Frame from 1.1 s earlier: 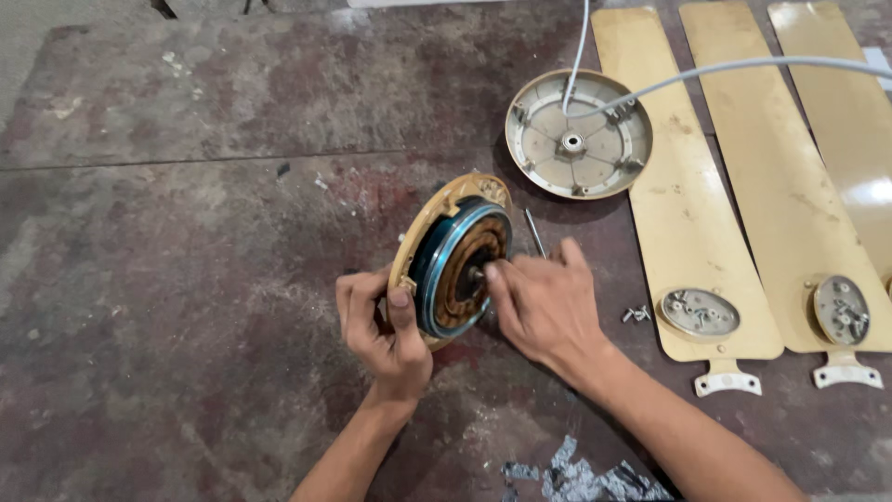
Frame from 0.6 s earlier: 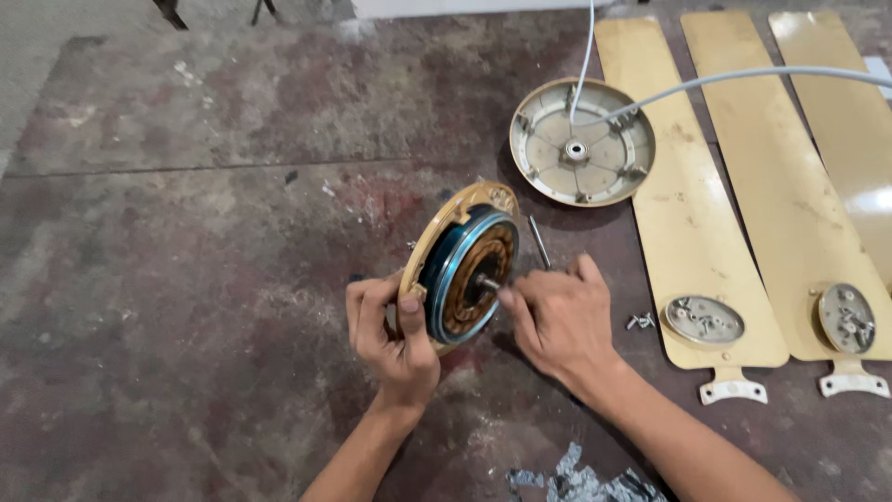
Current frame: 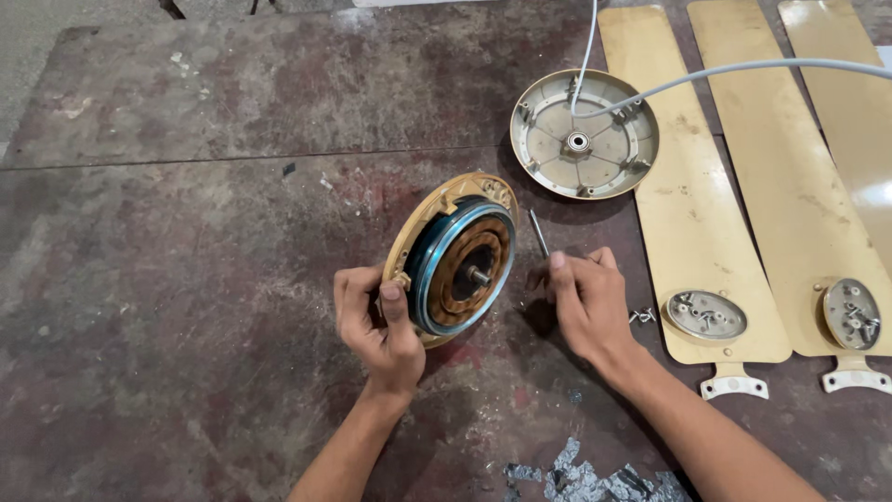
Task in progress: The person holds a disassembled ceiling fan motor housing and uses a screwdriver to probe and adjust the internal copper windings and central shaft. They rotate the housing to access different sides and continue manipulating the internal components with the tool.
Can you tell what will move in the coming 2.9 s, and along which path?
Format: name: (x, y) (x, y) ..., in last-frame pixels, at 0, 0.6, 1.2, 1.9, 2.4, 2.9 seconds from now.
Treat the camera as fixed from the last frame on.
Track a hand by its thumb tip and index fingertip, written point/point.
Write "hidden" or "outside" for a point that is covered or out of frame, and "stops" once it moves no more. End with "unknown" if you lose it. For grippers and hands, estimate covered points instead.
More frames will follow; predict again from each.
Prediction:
right hand: (551, 257)/(541, 280) (547, 248)/(532, 278) (527, 266)/(528, 250) (532, 273)/(539, 237) (533, 278)/(541, 244) (525, 275)/(535, 247)

